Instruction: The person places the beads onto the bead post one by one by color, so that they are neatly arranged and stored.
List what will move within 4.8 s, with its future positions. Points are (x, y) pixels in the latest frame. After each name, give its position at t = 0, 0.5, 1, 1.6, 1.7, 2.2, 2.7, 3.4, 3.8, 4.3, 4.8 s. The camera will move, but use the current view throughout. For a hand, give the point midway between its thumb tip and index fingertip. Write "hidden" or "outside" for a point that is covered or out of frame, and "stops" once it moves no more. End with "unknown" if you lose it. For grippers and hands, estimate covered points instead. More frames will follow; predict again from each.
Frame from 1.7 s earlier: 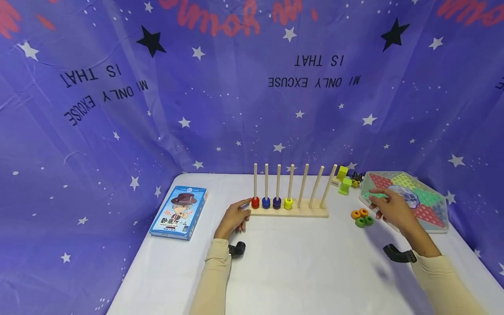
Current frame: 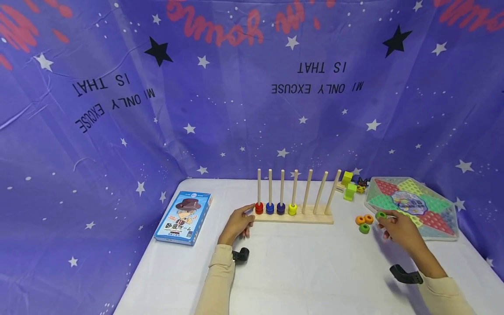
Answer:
green wooden bead: (381, 215) (366, 179) (323, 164) (312, 166) (310, 173) (303, 211) stops
green wooden bead: (365, 228) (365, 228) (365, 228) (365, 228) (365, 228) (365, 228) (365, 228) (365, 228) (365, 228) (368, 202) (329, 164)
right hand: (379, 214) (363, 179) (319, 166) (308, 169) (308, 169) (349, 177) (368, 220) (365, 226) (365, 228) (367, 201) (327, 166)

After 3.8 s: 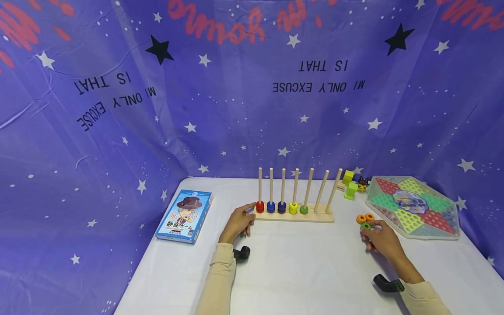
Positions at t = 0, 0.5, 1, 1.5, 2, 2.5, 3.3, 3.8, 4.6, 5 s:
green wooden bead: (366, 227) (370, 201) (330, 163) (313, 166) (304, 206) stops
orange wooden bead: (369, 218) (369, 218) (369, 218) (369, 218) (369, 218) (369, 218) (368, 218) (370, 219) (364, 180) (335, 165)
right hand: (366, 227) (368, 200) (328, 165) (310, 168) (317, 167) (359, 183) (368, 214) (366, 219) (360, 181) (332, 167)

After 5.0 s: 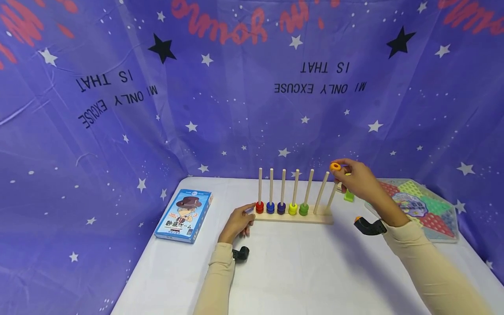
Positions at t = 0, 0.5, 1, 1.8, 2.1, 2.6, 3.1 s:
orange wooden bead: (335, 166) (328, 170) (314, 211) stops
orange wooden bead: (358, 219) (358, 219) (358, 219) (360, 219) (360, 219) (361, 178) (333, 167)
right hand: (333, 168) (324, 172) (346, 169) (357, 220) (357, 219) (357, 178) (329, 168)

